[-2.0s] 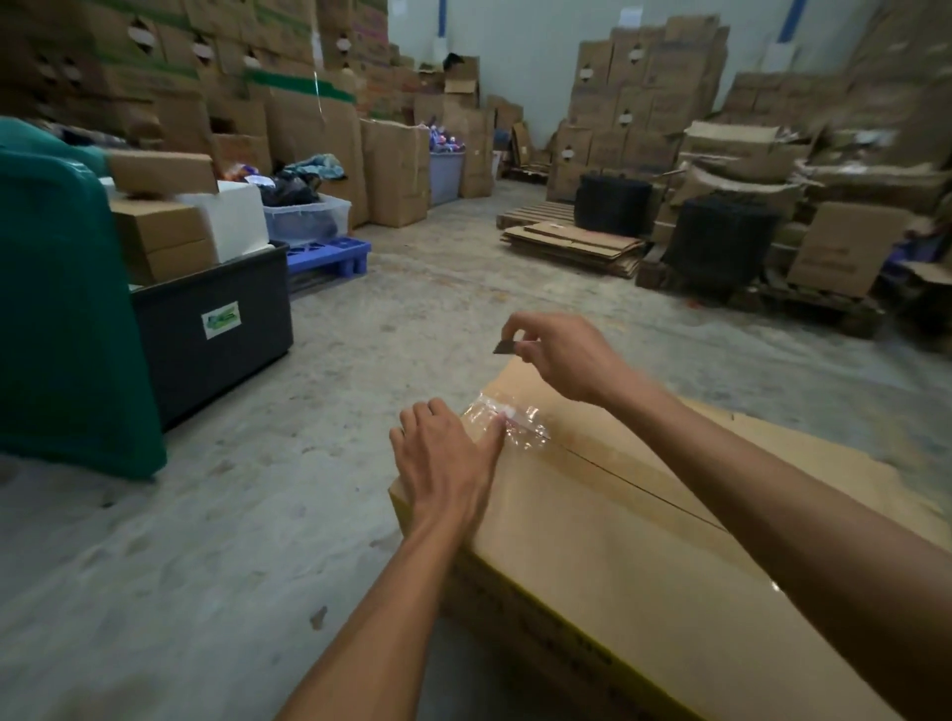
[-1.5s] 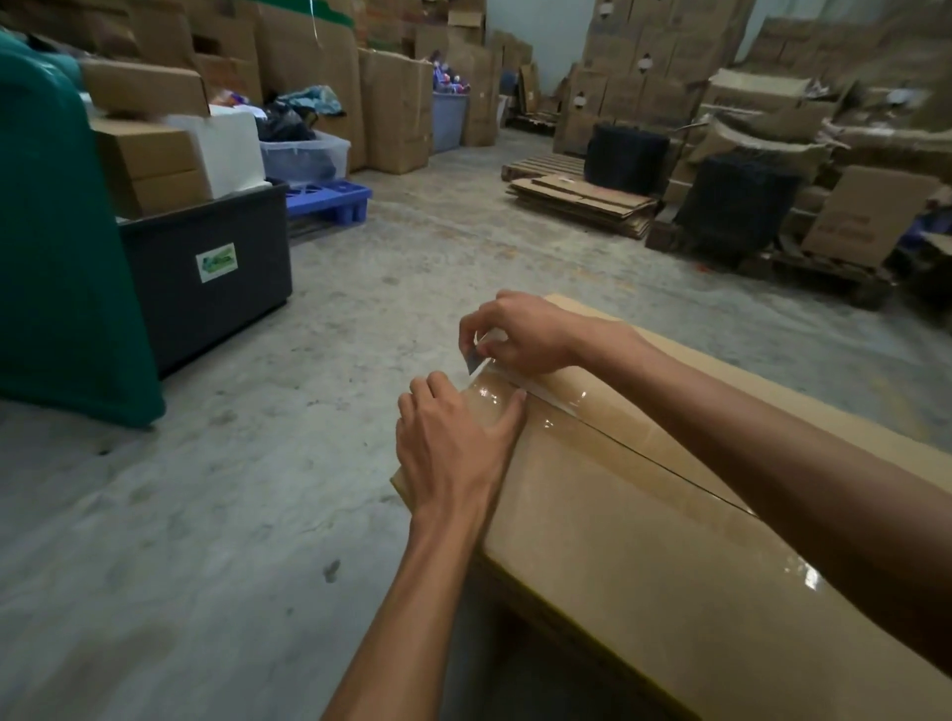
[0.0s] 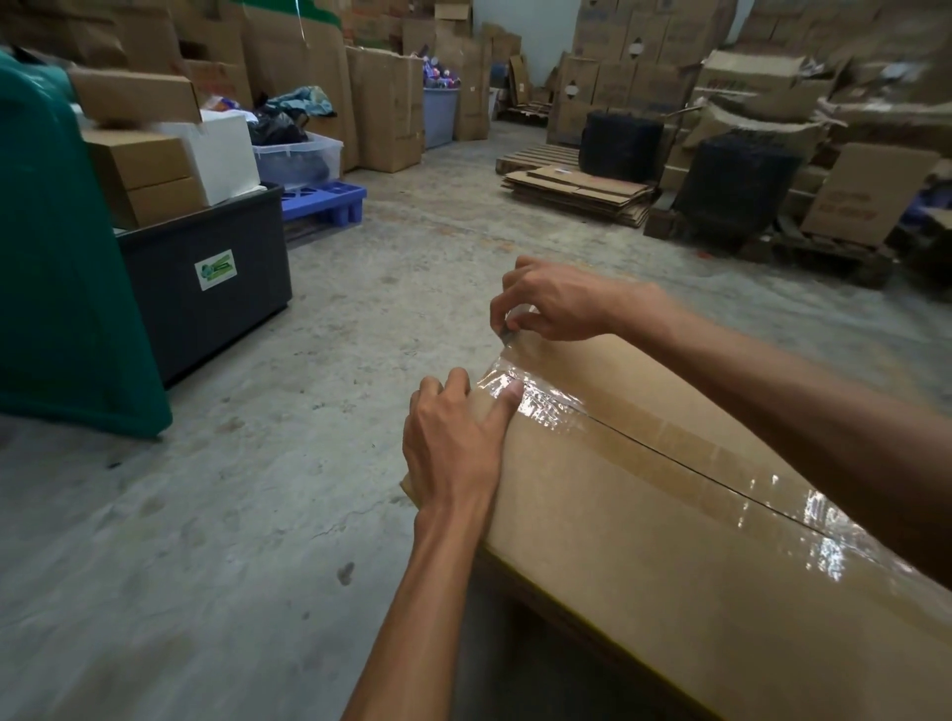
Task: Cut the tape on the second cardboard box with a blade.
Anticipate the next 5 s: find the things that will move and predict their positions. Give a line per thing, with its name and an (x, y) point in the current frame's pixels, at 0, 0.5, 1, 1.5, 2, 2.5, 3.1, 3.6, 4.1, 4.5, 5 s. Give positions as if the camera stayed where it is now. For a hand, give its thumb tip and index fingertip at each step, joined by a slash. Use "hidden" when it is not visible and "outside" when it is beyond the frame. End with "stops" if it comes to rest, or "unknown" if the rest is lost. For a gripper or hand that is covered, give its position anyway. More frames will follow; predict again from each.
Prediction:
brown cardboard box with yellow stripe: (692, 513) (686, 510) (687, 505) (682, 506) (684, 513) (693, 510) (603, 534) (601, 529) (508, 496) (484, 486) (470, 476)
thin metal cutter blade: (506, 336) (488, 349) (514, 327) (489, 351) (492, 351) (479, 330) (413, 384) (466, 397) (502, 399) (683, 434) (776, 516)
left hand: (516, 378)/(472, 404) (501, 372)/(475, 398) (491, 371)/(476, 398) (481, 372)/(472, 401) (480, 372)/(475, 399) (471, 372)/(473, 397) (391, 384)/(403, 408) (377, 381)/(392, 402) (400, 370)/(372, 343) (394, 362)/(368, 336) (558, 403)/(536, 369)
right hand: (505, 325)/(496, 335) (489, 336)/(478, 345) (511, 315)/(503, 323) (491, 337)/(482, 351) (487, 337)/(487, 351) (488, 318)/(473, 315) (420, 362)/(413, 358) (473, 385)/(464, 385) (520, 391)/(524, 393) (701, 441)/(685, 434) (801, 520)/(781, 515)

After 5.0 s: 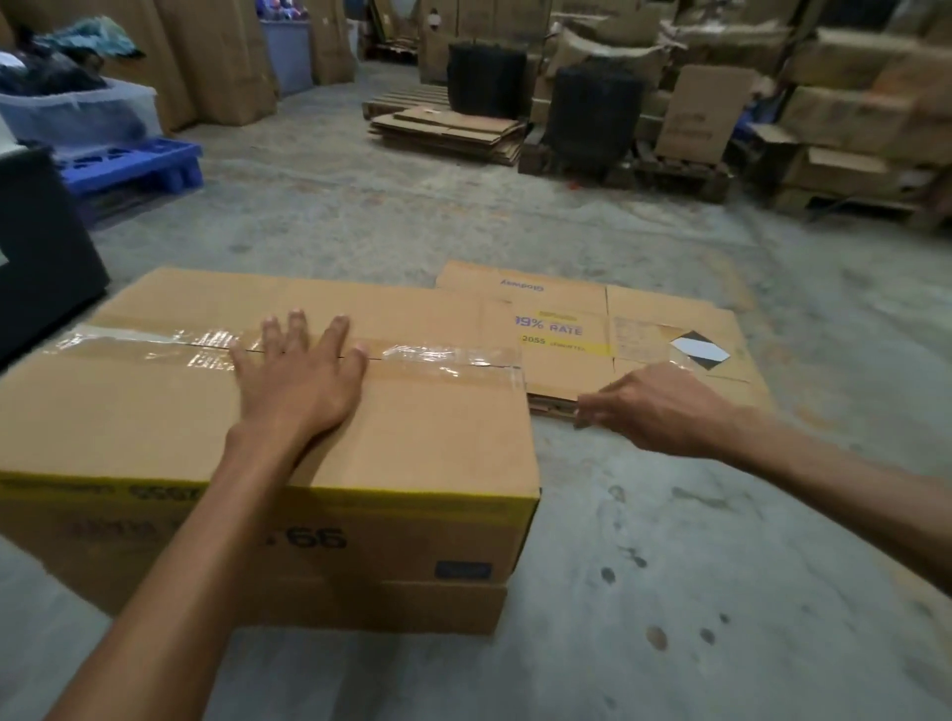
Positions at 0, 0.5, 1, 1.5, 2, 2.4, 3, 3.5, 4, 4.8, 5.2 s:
thin metal cutter blade: (574, 415) (566, 367) (548, 407) (541, 400) (540, 378) (547, 355) (533, 364) (531, 355) (532, 365) (530, 390) (572, 375)
left hand: (359, 346)/(341, 315) (542, 409)/(487, 347) (530, 399)/(487, 354) (535, 403)/(490, 356) (535, 403)/(489, 354) (542, 400)/(492, 355) (520, 398)/(493, 356) (498, 397)/(495, 351) (493, 395)/(476, 349) (488, 395)/(474, 353) (493, 385)/(473, 341)
right hand: (592, 414)/(579, 413) (582, 377)/(571, 374) (563, 414)/(554, 407) (556, 404)/(548, 396) (558, 385)/(556, 380) (562, 359)/(552, 359) (554, 376)/(541, 367) (541, 353)/(540, 361) (542, 366)/(537, 373) (538, 387)/(532, 397) (586, 383)/(580, 383)

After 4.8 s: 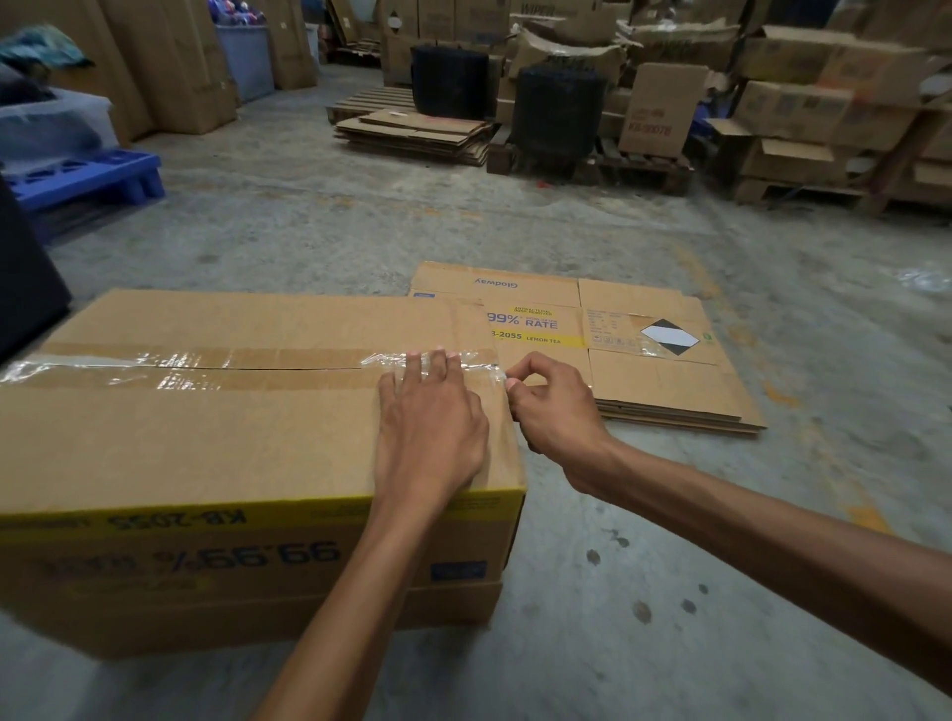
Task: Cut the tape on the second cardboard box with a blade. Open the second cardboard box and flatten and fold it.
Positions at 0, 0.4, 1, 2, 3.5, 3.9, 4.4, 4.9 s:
brown cardboard box with yellow stripe: (260, 456) (264, 453) (288, 449) (279, 444) (287, 376) (260, 268) (294, 513) (295, 517)
thin metal cutter blade: (506, 381) (544, 364) (526, 528) (555, 540) stops
left hand: (464, 387)/(449, 348) (469, 377)/(448, 337) (472, 378)/(447, 341) (61, 342)/(1, 371) (45, 269)/(62, 316) outside/(3, 201) (161, 591)/(159, 571) (204, 496)/(187, 462)
right hand: (513, 377)/(507, 386) (558, 370)/(552, 371) (537, 537)/(528, 516) (462, 376)/(452, 376) (408, 289)/(419, 294) (485, 214)/(413, 180) (495, 591)/(442, 551) (346, 496)/(366, 461)

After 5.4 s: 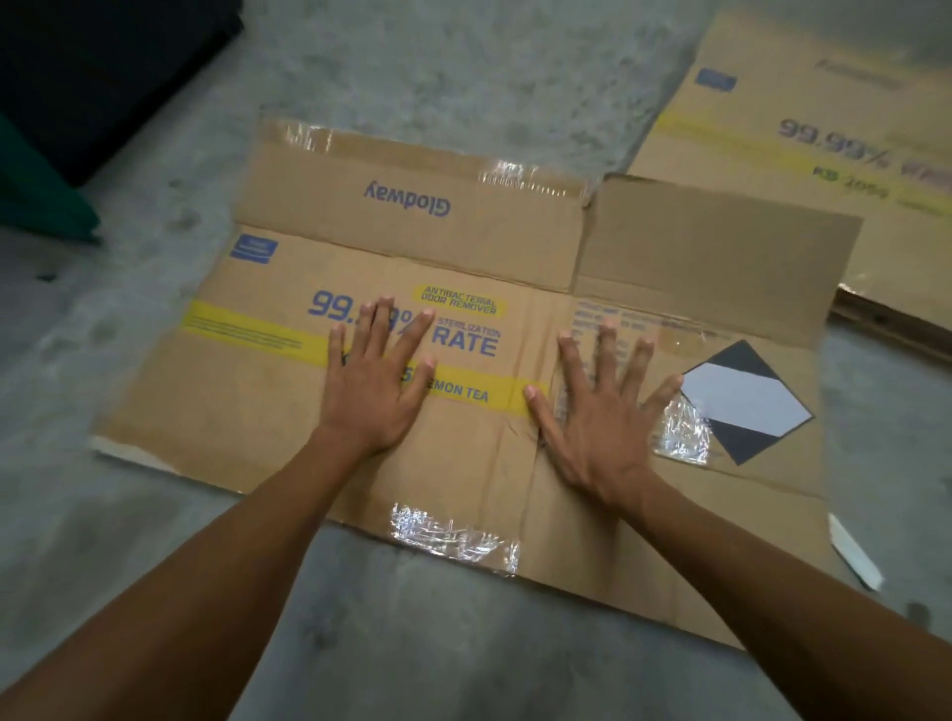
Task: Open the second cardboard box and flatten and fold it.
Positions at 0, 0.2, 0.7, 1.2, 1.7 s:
brown cardboard box with yellow stripe: (483, 379) (486, 386) (486, 405) (462, 328) hidden
left hand: (426, 363)/(422, 310) (423, 364)/(420, 307) (305, 520)/(361, 393) (214, 355)/(278, 338) unknown
right hand: (535, 387)/(569, 335) (532, 388)/(571, 333) (490, 619)/(489, 456) (503, 419)/(493, 382) unknown

